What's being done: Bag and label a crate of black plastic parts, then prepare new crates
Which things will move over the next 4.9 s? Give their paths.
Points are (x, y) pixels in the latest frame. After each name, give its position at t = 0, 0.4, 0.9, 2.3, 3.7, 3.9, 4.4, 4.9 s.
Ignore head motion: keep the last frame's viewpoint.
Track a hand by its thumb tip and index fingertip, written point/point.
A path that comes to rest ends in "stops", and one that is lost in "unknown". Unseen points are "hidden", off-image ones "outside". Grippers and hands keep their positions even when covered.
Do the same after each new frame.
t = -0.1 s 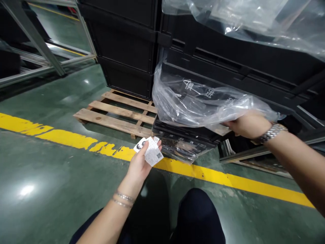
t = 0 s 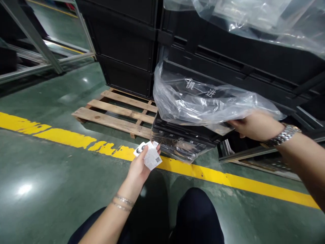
stack of white paper labels: (149, 155) (151, 169) (149, 172) (149, 171) (144, 171) (144, 172) (147, 168) (151, 168)
clear plastic crate liner: (205, 102) (191, 103) stops
left hand: (149, 146)/(153, 143) (151, 160)/(155, 158) (146, 163)/(151, 162) (148, 162)/(153, 159) (143, 162)/(147, 160) (143, 163)/(148, 160) (145, 160)/(149, 159) (150, 161)/(152, 158)

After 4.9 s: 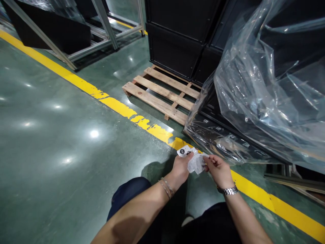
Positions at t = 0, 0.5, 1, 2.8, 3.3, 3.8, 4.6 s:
stack of white paper labels: (193, 160) (195, 162) (193, 163) (205, 139) (220, 128) (210, 131) (205, 129)
clear plastic crate liner: (221, 139) (221, 139) (221, 139) (248, 147) (245, 141) (207, 144) (209, 141)
left hand: (194, 153)/(195, 149) (198, 157)/(200, 152) (196, 158)/(199, 153) (205, 130)/(208, 129) (221, 119)/(231, 117) (214, 122)/(223, 122) (209, 121)/(218, 120)
right hand: (204, 157)/(206, 163) (214, 154)/(214, 154) (203, 154)/(204, 155) unknown

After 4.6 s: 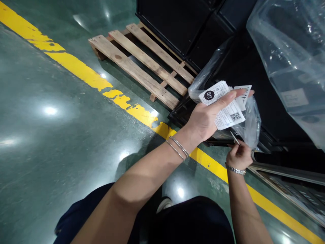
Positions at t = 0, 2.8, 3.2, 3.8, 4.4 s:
stack of white paper labels: (223, 106) (179, 128) hidden hidden hidden
clear plastic crate liner: (249, 121) (253, 103) (274, 29) (274, 29) hidden
left hand: (237, 91)/(251, 91) (189, 125)/(189, 125) unknown
right hand: (237, 145)/(239, 141) (225, 144)/(230, 148) unknown

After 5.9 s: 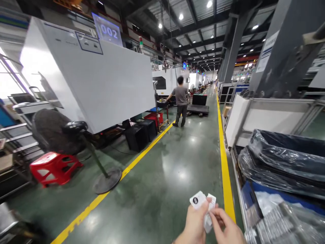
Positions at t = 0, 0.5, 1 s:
stack of white paper labels: (203, 209) (199, 152) (196, 132)
left hand: (207, 199)/(210, 199) (201, 147)/(202, 149) (197, 129)/(198, 130)

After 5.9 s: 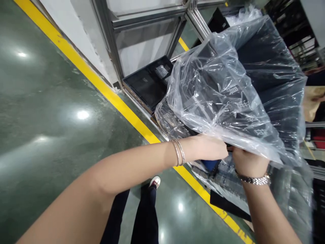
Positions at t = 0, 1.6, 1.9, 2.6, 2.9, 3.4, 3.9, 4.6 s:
stack of white paper labels: hidden hidden (151, 96) (116, 153) (125, 165) (134, 171) (140, 168) (146, 159)
clear plastic crate liner: (239, 91) hidden hidden (195, 98) (186, 100) stops

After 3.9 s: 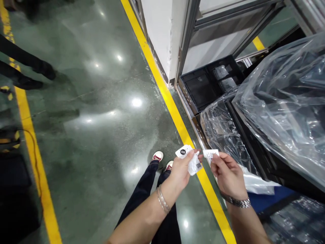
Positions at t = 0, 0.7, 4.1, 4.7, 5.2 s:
stack of white paper labels: (189, 159) (196, 153) hidden (210, 199) hidden
left hand: (194, 151)/(197, 150) (201, 148)/(201, 146) unknown
right hand: (214, 156)/(214, 156) (205, 156)/(207, 160) (213, 130)/(219, 125) (243, 219)/(226, 209) unknown

